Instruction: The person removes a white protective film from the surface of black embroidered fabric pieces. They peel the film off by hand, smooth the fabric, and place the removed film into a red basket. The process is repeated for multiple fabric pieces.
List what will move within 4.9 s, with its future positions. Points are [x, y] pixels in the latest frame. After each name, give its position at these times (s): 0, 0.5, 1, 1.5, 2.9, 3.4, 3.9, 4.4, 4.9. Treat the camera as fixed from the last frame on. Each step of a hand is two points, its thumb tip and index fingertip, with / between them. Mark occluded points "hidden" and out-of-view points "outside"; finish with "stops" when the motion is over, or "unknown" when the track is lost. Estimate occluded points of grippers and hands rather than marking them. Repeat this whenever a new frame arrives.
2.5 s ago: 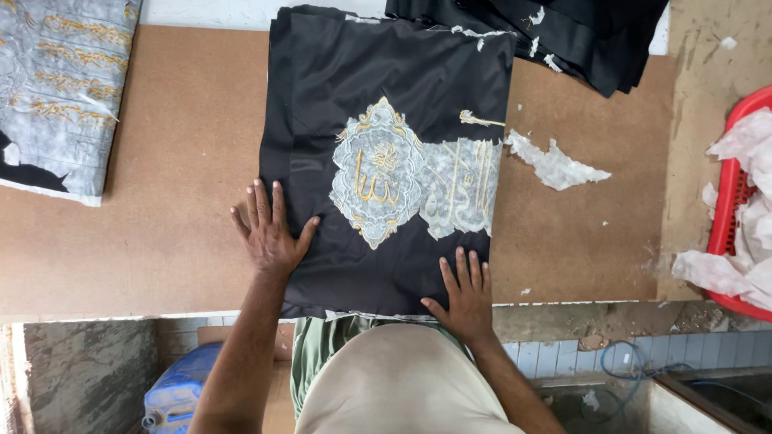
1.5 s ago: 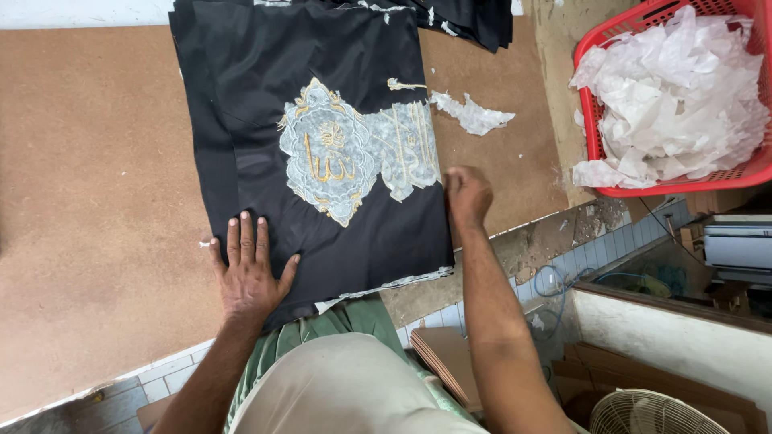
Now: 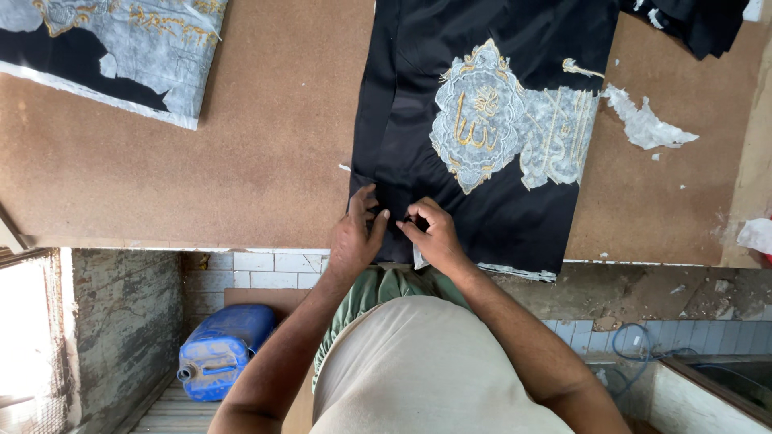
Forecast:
black fabric piece with gold embroidery: [476, 130] [472, 126] [475, 116] [668, 158] [667, 152] stops
torn strip of white film: hidden hidden hidden [492, 229] [496, 199] [579, 192] [553, 212] outside [769, 210]
left hand: [383, 213]/[368, 190] [392, 220]/[389, 204] [427, 192]/[422, 188] [367, 203]/[361, 212] [442, 214]/[410, 165] [442, 214]/[410, 163] [448, 191]/[410, 145] [458, 194]/[416, 146] [448, 189]/[413, 141]
right hand: [399, 224]/[406, 213] [429, 246]/[430, 221] [490, 191]/[486, 189] outside [522, 199]/[526, 193] [648, 150]/[638, 162] [570, 207]/[581, 201] outside [676, 199]/[745, 189]

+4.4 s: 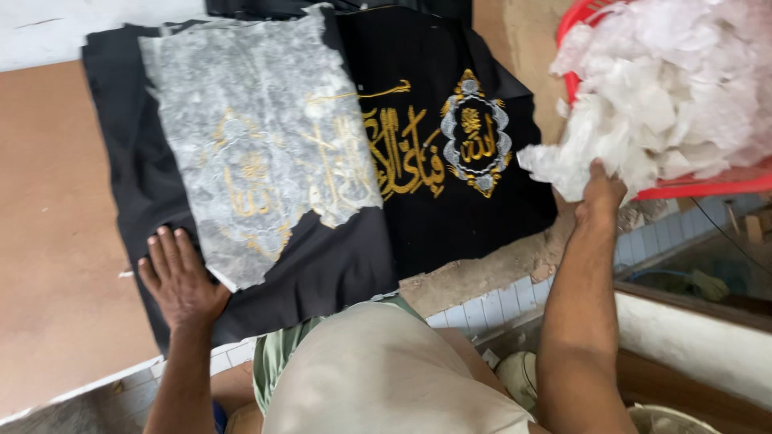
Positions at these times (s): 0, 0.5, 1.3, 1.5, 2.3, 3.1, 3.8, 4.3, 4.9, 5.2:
torn strip of white film: [579, 157] [551, 159] stops
large sheet of white film: [247, 78] [247, 78] [247, 78] [247, 78] [261, 76] [277, 71] [366, 68] [350, 56] [486, 78] [465, 88]
left hand: [236, 263]/[175, 232] [233, 259]/[172, 228] [210, 277]/[154, 244] [210, 277]/[154, 240] [210, 273]/[163, 237] [188, 186]/[148, 158] [169, 121]/[127, 83] [173, 123]/[134, 86] stops
right hand: [598, 154]/[595, 151] [440, 191]/[482, 166] [229, 167]/[248, 154] [187, 249]/[184, 213] [195, 117]/[188, 102] [192, 89]/[201, 65] [316, 48]/[346, 28] [302, 50]/[323, 23] [450, 71]/[469, 60] [343, 99]/[374, 75]

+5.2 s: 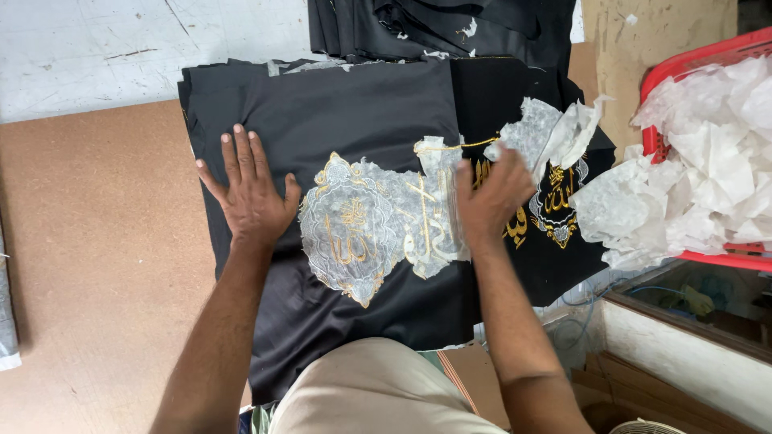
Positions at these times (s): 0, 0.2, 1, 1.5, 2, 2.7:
left hand: [289, 177]/[249, 136] [326, 191]/[285, 155] [342, 202]/[296, 165] [347, 200]/[302, 166] [350, 200]/[308, 169] [359, 198]/[317, 164]
right hand: [463, 162]/[504, 144] [414, 167]/[435, 163] [425, 150]/[440, 137] [460, 144]/[464, 138] [522, 136]/[530, 133] [500, 136]/[506, 141]

